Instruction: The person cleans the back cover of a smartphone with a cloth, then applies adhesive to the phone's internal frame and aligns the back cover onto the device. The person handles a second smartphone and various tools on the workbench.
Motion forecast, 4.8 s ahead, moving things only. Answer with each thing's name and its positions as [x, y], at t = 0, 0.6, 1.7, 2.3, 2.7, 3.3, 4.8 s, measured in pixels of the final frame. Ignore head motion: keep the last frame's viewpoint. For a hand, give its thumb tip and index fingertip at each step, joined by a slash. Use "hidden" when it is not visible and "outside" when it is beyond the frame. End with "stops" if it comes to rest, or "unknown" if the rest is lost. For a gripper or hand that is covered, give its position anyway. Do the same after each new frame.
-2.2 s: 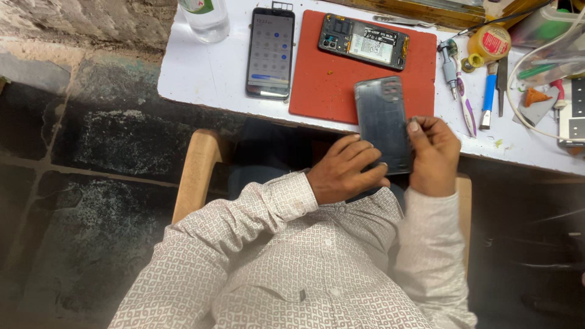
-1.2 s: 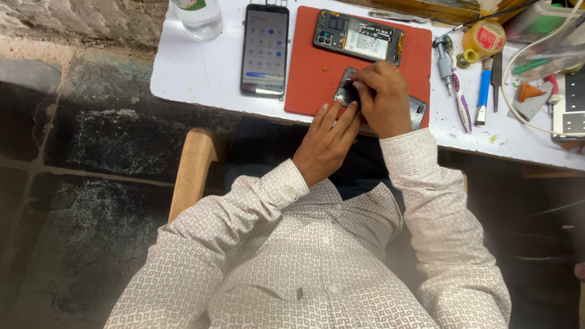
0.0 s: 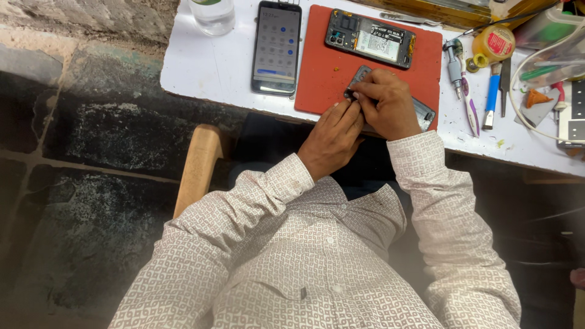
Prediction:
left hand: [361, 140]/[362, 110] [362, 143]/[361, 112] [361, 146]/[361, 114] [361, 146]/[362, 113] [361, 145]/[364, 114] [362, 144]/[365, 112] [365, 128]/[363, 116]
right hand: [356, 91]/[354, 84] [356, 96]/[352, 89] [357, 92]/[353, 86] [355, 89]/[352, 86] [365, 75]/[365, 71] [365, 62]/[364, 58] [399, 90]/[402, 86]

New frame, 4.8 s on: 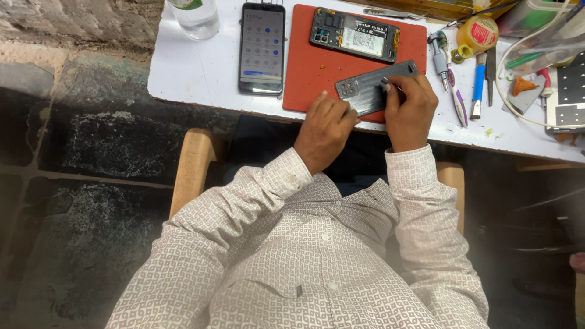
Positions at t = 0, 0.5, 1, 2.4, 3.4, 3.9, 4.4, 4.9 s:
dark grey phone back cover: [378, 89] [383, 87] [384, 86] [382, 86] [380, 89] [378, 90] [378, 92] [440, 92]
left hand: [357, 124]/[354, 112] [351, 126]/[348, 103] [352, 126]/[349, 103] [351, 125]/[348, 104] [350, 124]/[347, 101] [350, 124]/[347, 101] [346, 125]/[345, 107] [343, 90]/[310, 50]
right hand: [389, 85]/[391, 81] [365, 76]/[366, 72] [343, 75]/[342, 73] [354, 73]/[356, 70] [371, 66]/[373, 62] [380, 62]/[380, 61] [409, 87]/[418, 59] [455, 116]/[464, 97]

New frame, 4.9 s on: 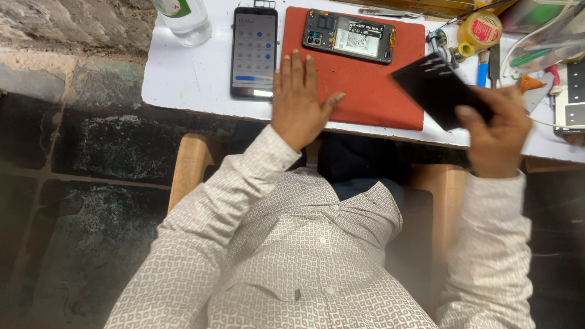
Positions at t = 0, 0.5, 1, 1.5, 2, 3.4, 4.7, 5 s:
dark grey phone back cover: [442, 91] [537, 139] [403, 193] [409, 143] [417, 64] [427, 53] stops
opened smartphone with exposed battery: [349, 37] [349, 37] [349, 37] [349, 37] hidden [333, 88] [343, 87] [351, 79]
left hand: [343, 91]/[309, 51] [401, 143]/[380, 82] [340, 155]/[348, 165] [366, 110]/[361, 95] unknown
right hand: [459, 115]/[469, 96] [540, 171]/[558, 157] [460, 217]/[483, 205] [424, 164]/[432, 149] [408, 68]/[439, 44] outside unknown

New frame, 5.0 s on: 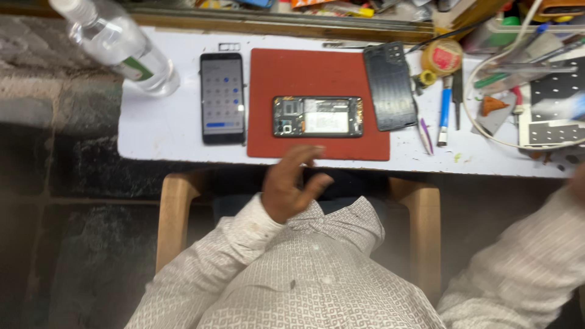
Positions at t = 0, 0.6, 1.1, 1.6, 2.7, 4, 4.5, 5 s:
blue and white glue tube: [559, 109] [351, 175] [379, 125] [315, 94] [328, 94] [372, 96] [388, 96] [389, 112]
small white glue cap: hidden [329, 179] [257, 149] [276, 165] [281, 167] [287, 169] stops
left hand: [329, 180]/[317, 148] [323, 187]/[323, 174] [247, 140]/[266, 164] [264, 155]/[279, 177] [271, 157]/[285, 177] [277, 158]/[289, 179] stops
right hand: [574, 109]/[579, 94] [357, 189]/[360, 153] [374, 128]/[376, 112] [314, 97]/[317, 85] [328, 96]/[330, 85] [372, 99]/[378, 87] [386, 99]/[394, 89] [389, 115]/[397, 105]

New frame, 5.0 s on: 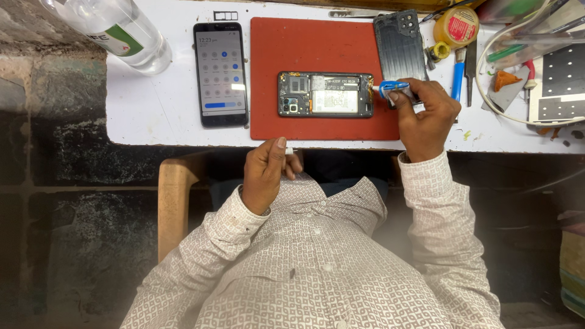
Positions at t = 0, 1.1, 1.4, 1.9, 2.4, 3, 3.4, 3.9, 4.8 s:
blue and white glue tube: [394, 89] [320, 77] [311, 69] [311, 78] [309, 87] [308, 106] [318, 110] [338, 111] [373, 114]
small white glue cap: [289, 151] [287, 139] [290, 140] [290, 139] [290, 138] [288, 136] [286, 136] [282, 136] [276, 135]
left hand: [281, 139]/[290, 162] [278, 129]/[289, 148] [280, 129]/[295, 145] [280, 128]/[295, 144] [280, 128]/[289, 152] [277, 127]/[287, 149] [275, 126]/[285, 151] [273, 126]/[283, 151] [264, 126]/[271, 152]
right hand: [394, 92]/[403, 81] [319, 81]/[324, 70] [310, 72]/[315, 61] [311, 82]/[315, 72] [308, 90]/[312, 79] [307, 110]/[310, 98] [317, 113]/[320, 104] [336, 115]/[341, 106] [369, 118]/[378, 108]

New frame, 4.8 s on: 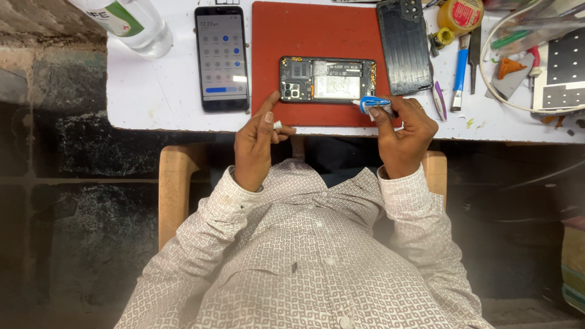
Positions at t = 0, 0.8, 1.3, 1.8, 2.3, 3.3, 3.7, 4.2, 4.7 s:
blue and white glue tube: [375, 103] [395, 104] [357, 105] [344, 102] [326, 102] [343, 102] [364, 104] [375, 107] [381, 108]
left hand: [266, 115]/[272, 143] [261, 114]/[271, 139] [263, 116]/[271, 141] [266, 116]/[278, 139] [268, 116]/[281, 136] [269, 117]/[280, 137] [267, 116]/[277, 139] [264, 116]/[277, 138] [260, 115]/[271, 140]
right hand: [371, 107]/[380, 97] [390, 106]/[402, 99] [356, 109]/[362, 99] [340, 107]/[346, 97] [325, 107]/[329, 97] [339, 105]/[344, 98] [359, 106]/[368, 98] [369, 108]/[378, 99] [374, 109]/[385, 102]

